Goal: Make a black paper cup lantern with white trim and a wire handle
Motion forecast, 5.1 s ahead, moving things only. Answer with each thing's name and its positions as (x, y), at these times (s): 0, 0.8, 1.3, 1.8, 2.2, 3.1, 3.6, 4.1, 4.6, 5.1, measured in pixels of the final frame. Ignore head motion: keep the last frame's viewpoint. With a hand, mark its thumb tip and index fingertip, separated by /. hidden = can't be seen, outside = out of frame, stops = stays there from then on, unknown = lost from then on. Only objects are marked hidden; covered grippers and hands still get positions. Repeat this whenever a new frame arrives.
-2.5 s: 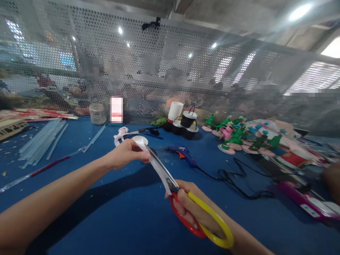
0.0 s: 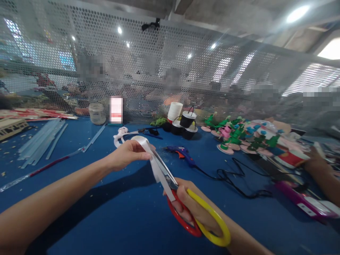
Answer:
white ribbon strip: (155, 164) (153, 163) (155, 161) (153, 160) (152, 164) (147, 161) (149, 161) stops
left hand: (152, 157)/(154, 149) (150, 149)/(148, 150) (151, 151)/(148, 153) (151, 152)/(148, 154) (152, 156)/(151, 155) (148, 149)/(148, 145) (149, 147)/(146, 148) (151, 151)/(147, 151) (152, 153)/(148, 153) (151, 154)/(149, 153)
right hand: (176, 183)/(169, 197) (178, 185)/(170, 199) (179, 187)/(166, 196) (177, 184)/(172, 201) (178, 185)/(168, 196) (177, 185)/(165, 195) (181, 192)/(165, 193) (180, 187)/(165, 195) (181, 188)/(164, 194) (175, 185)/(165, 193)

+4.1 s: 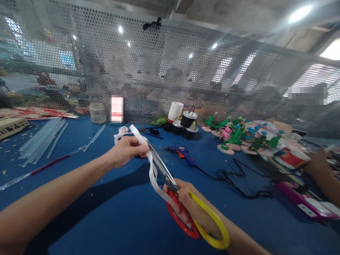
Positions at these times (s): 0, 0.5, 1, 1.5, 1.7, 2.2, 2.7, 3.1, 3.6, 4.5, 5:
left hand: (152, 150)/(147, 151) (152, 152)/(149, 153) (151, 153)/(149, 153) (153, 156)/(151, 154) (151, 155)/(152, 150) (147, 146)/(149, 141) (149, 147)/(146, 148) (150, 149)/(149, 146) stops
right hand: (180, 187)/(166, 194) (181, 187)/(164, 193) (176, 184)/(165, 193) (173, 183)/(166, 194) (174, 183)/(167, 194) (174, 185)/(167, 196) (182, 191)/(164, 192) (185, 184)/(164, 193) (178, 182)/(166, 193) (174, 182)/(166, 194) (182, 186)/(165, 193)

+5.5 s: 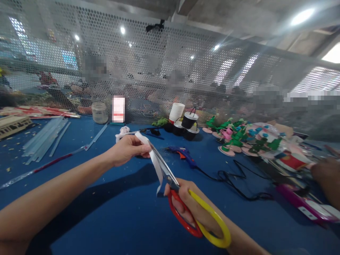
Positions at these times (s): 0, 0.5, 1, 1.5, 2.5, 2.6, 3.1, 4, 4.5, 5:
red and yellow scissors: (175, 187) (173, 186) (173, 186) (172, 185) (168, 183) (168, 183) (192, 179) (199, 196) stops
white ribbon strip: (155, 160) (153, 162) (153, 163) (154, 166) (154, 168) (155, 169) (151, 157) (154, 173) (150, 195) (150, 198)
white ribbon strip: hidden hidden hidden hidden hidden hidden (149, 164) (130, 156) (120, 128) hidden
left hand: (154, 151)/(150, 151) (152, 153)/(151, 152) (153, 155)/(152, 154) (155, 158)/(153, 156) (154, 161)/(153, 161) (154, 163)/(154, 163) (144, 145)/(146, 147) (128, 134)/(129, 134) (115, 123)/(117, 122) (123, 143)/(129, 136)
right hand: (180, 184)/(167, 194) (182, 186)/(165, 192) (179, 184)/(165, 192) (176, 179)/(165, 192) (172, 177)/(163, 186) (170, 176)/(163, 188) (184, 182)/(185, 176) (151, 180)/(156, 190) (150, 196)/(154, 209) (149, 198)/(150, 209)

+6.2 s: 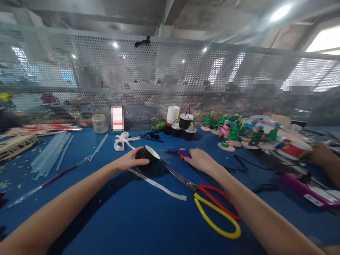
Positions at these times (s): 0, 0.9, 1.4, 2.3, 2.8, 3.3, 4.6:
blue hot glue gun: (183, 152) (183, 154) (184, 142) (179, 164) (180, 163) (180, 162) (180, 158)
left hand: (149, 160)/(150, 151) (149, 155)/(149, 150) (149, 156)/(147, 153) (145, 151)/(144, 158) stops
right hand: (185, 157)/(188, 157) (186, 159)/(189, 159) (186, 150)/(185, 150) (172, 172)/(175, 175) (172, 170)/(176, 175) (172, 169)/(177, 174) (172, 165)/(178, 177)

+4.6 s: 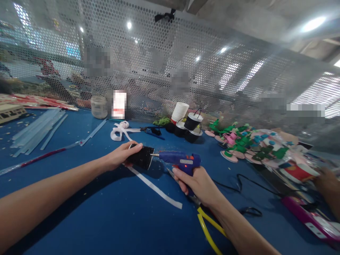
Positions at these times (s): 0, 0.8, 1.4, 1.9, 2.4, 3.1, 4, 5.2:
white ribbon strip: (153, 187) (153, 187) (153, 187) (153, 187) (153, 187) (153, 187) (153, 187) (163, 195)
black paper cup: (142, 157) (143, 156) (144, 157) (144, 155) (145, 156) (146, 156) (141, 145) (151, 155)
blue hot glue gun: (183, 160) (188, 158) (186, 160) (185, 163) (187, 155) (189, 155) (185, 148) (184, 157)
left hand: (144, 144)/(141, 151) (144, 143)/(142, 149) (146, 144)/(143, 152) (144, 142)/(142, 150) (146, 145)/(144, 148) (146, 148)/(144, 148) (143, 149)/(141, 139) (169, 203)/(173, 181)
right hand: (173, 167)/(177, 181) (175, 165)/(180, 180) (173, 167)/(179, 181) (172, 170)/(178, 184) (175, 164)/(178, 177) (176, 163)/(179, 178) (181, 149)/(187, 157) (172, 203)/(171, 206)

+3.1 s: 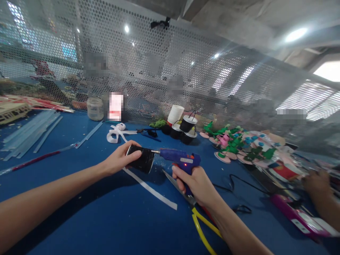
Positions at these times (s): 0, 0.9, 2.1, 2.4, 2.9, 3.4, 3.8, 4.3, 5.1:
white ribbon strip: (148, 188) (148, 188) (158, 196) (158, 189) (145, 169) (146, 163) (146, 162) (156, 165) (162, 166)
black paper cup: (142, 159) (137, 148) (147, 158) (147, 158) (147, 158) (147, 158) (147, 160) (153, 176) (159, 181)
blue hot glue gun: (183, 157) (180, 151) (179, 159) (179, 159) (179, 159) (179, 159) (179, 159) hidden hidden
left hand: (142, 151)/(141, 150) (139, 152)/(137, 142) (164, 205)/(169, 183) (156, 187)/(151, 189) (139, 167)/(131, 169) (137, 159)/(142, 153) (138, 157)/(141, 158) (147, 161)/(143, 166) (151, 159)/(147, 164)
right hand: (171, 166)/(175, 180) (177, 151)/(183, 159) (168, 205)/(167, 208) (161, 188)/(159, 192) (155, 169)/(155, 174) (153, 165)/(155, 169) (155, 163)/(156, 167) (165, 166)/(166, 167) (170, 165)/(171, 166)

